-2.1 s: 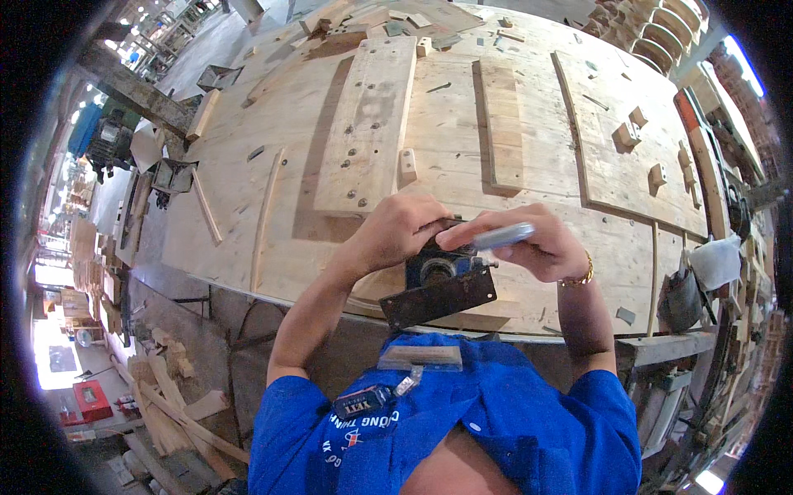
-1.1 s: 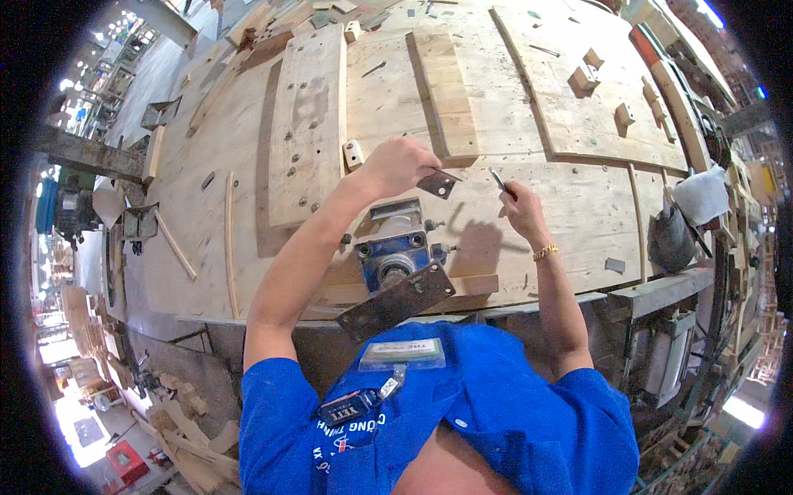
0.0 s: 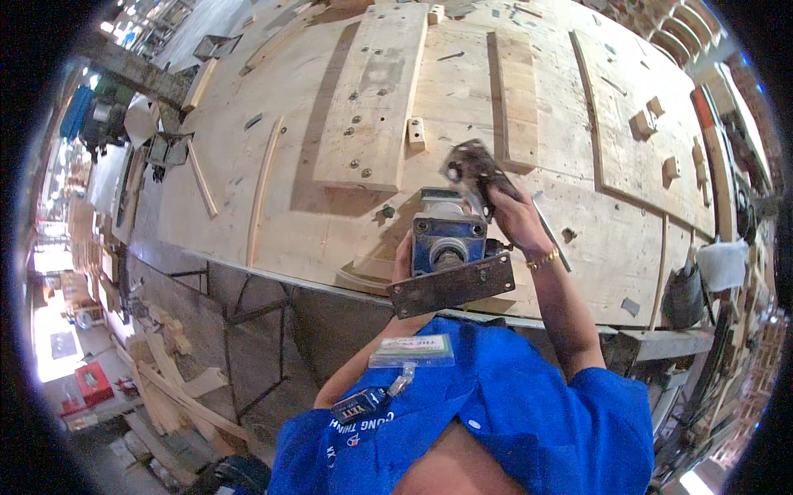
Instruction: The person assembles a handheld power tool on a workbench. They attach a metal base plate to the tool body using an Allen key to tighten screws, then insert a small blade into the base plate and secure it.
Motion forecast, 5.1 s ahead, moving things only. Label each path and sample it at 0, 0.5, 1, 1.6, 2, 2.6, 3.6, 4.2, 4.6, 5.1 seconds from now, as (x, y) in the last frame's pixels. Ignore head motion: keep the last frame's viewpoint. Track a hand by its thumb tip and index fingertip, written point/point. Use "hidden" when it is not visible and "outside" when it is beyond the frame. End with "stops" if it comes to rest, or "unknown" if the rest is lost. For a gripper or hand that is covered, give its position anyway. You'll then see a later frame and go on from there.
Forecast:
blue and silver pneumatic cylinder with steel plate: (449, 247) (437, 233) (448, 225) (436, 227) (435, 224) (448, 217) (452, 213) stops
dark metal mounting bracket with holes: (481, 176) (501, 198) (530, 202) (456, 186) (441, 188) (475, 186) (489, 179) (489, 170) stops
short dark bolt: (538, 196) hidden hidden hidden hidden (554, 199) (482, 166) hidden hidden hidden
left hand: (450, 277)/(420, 230) (424, 227)/(439, 195) (443, 191)/(453, 175) (416, 176)/(424, 171) (410, 169)/(418, 163) (430, 170)/(441, 164) (439, 175)/(453, 157) stops
right hand: (492, 191)/(475, 182) (502, 210)/(486, 196) (532, 213)/(515, 202) (475, 194)/(475, 190) (567, 202)/(566, 194) (556, 208)/(553, 197) (488, 197)/(484, 188) (480, 199)/(496, 183) (487, 195)/(492, 191) (485, 203)/(500, 193)

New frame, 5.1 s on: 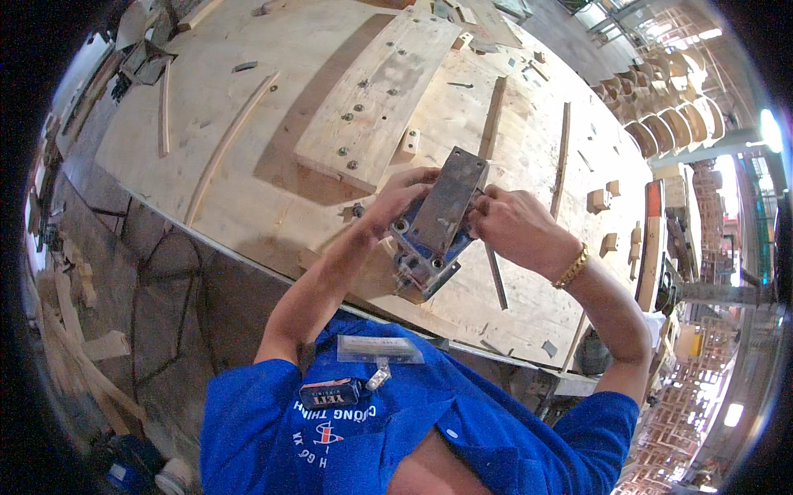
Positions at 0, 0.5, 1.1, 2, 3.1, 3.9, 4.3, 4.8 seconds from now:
blue and silver pneumatic cylinder with steel plate: (436, 229) (429, 237) (424, 239) (397, 232) (412, 236) stops
dark metal mounting bracket with holes: (476, 204) (454, 207) hidden hidden (443, 207) stops
left hand: (432, 189)/(446, 180) (427, 185)/(440, 183) (425, 186)/(437, 183) (392, 176)/(404, 172) (407, 180)/(420, 177) (401, 177)/(413, 173) (406, 178)/(418, 174) (407, 180)/(420, 174)
right hand: (473, 233)/(487, 227) (474, 221)/(480, 223) (471, 225)/(478, 226) (461, 218)/(469, 219) (472, 214)/(470, 193) (476, 217)/(472, 219) stops

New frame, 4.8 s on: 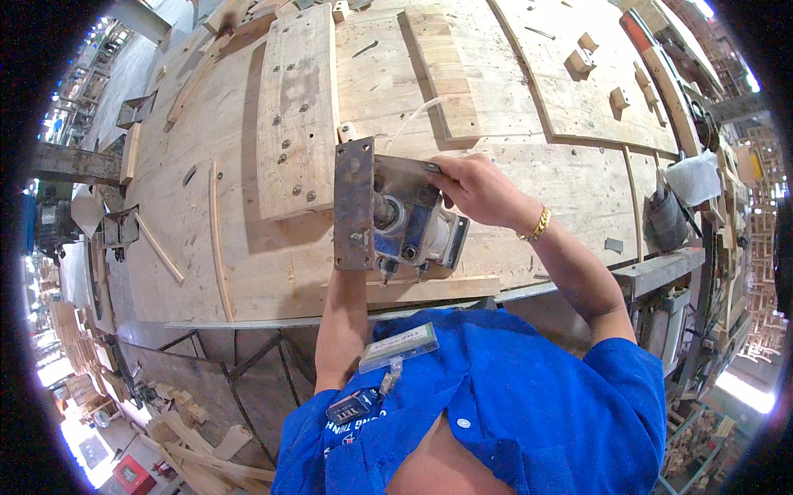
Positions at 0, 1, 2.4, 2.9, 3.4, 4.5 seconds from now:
blue and silver pneumatic cylinder with steel plate: (396, 223) (400, 224) (480, 202) (509, 220) (392, 216) (394, 229)
dark metal mounting bracket with holes: (406, 178) (411, 178) (487, 144) (514, 159) (450, 179) (392, 186)
left hand: (361, 177)/(372, 161) (363, 179)/(375, 162) (367, 216)/(358, 204) (381, 190)/(372, 165) (385, 202)/(389, 176) (353, 192)/(350, 181)
right hand: (432, 177)/(435, 175) (439, 173)/(428, 156) (519, 183)/(514, 175) (521, 204)/(520, 196) (506, 209)/(503, 199) (509, 202)/(516, 196)

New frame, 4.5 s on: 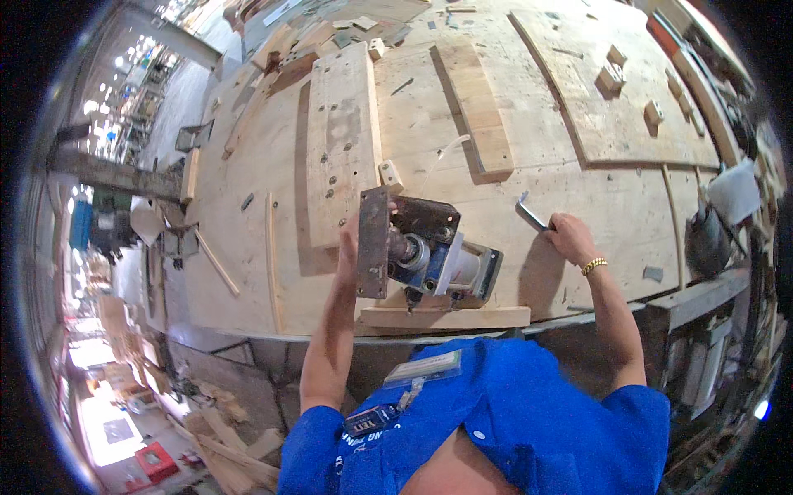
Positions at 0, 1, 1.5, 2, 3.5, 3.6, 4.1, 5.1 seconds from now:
large Allen key: (537, 217) (362, 157) (376, 152) (347, 157) (334, 177) (332, 176) (337, 186) (351, 181)
dark metal mounting bracket with holes: (426, 219) (450, 186) (455, 193) (455, 193) (458, 206) (457, 203) (464, 209) (445, 213)
short dark bolt: hidden (417, 210) (386, 225) hidden hidden hidden hidden hidden
left hand: (390, 225)/(387, 215) (426, 220)/(416, 205) (398, 201)/(397, 189) (378, 191)/(376, 182) (419, 222)/(422, 204) (418, 222)/(422, 204) (422, 221)/(421, 200) (406, 219)/(408, 206)
right hand: (547, 233)/(554, 226) (367, 166)/(361, 161) (365, 171)/(362, 163) (343, 190)/(348, 178) (303, 165)/(325, 131) (301, 164)/(322, 134) (319, 189)/(323, 161) (279, 158)/(294, 151)

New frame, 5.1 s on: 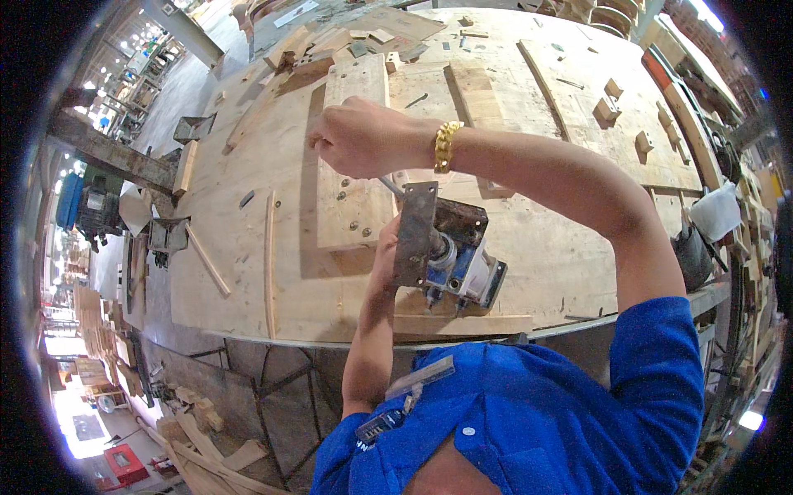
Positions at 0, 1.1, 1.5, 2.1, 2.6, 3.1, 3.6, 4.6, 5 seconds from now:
left hand: (425, 225)/(426, 214) (433, 228)/(436, 206) (433, 232)/(433, 212) (433, 231)/(435, 213) (431, 228)/(434, 207) (431, 228)/(434, 210) (426, 268)/(432, 216) (457, 268)/(439, 214) (456, 268)/(439, 219)
right hand: (317, 149)/(327, 145) (353, 177)/(340, 168) (328, 176)/(338, 157) (333, 139)/(322, 133) (344, 158)/(327, 146) (352, 163)/(353, 152) (364, 167)/(349, 154) (349, 176)/(359, 160) (353, 150)/(359, 144)

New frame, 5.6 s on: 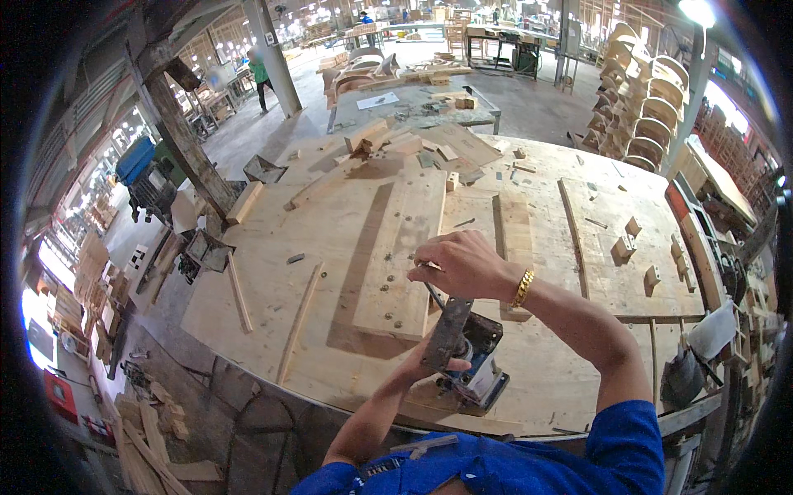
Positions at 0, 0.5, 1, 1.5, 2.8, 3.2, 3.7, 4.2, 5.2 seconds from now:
large Allen key: (432, 291) (439, 284) (439, 284) (496, 240) (535, 310) (513, 292) (519, 329) (521, 297) (525, 322)
left hand: (469, 368)/(462, 327) (467, 368)/(465, 333) (467, 369)/(468, 331) (468, 372)/(465, 326) (467, 371)/(465, 335) (469, 371)/(468, 329) (470, 371)/(466, 319) (470, 370)/(469, 322) (475, 364)/(472, 314)
right hand: (414, 276)/(430, 268) (427, 271)/(429, 264) (428, 265)/(432, 265) (548, 177)/(530, 188) (552, 294)/(528, 320) (514, 269)/(496, 296) (556, 267)/(530, 292) (534, 274)/(510, 303) (510, 338)/(501, 347)

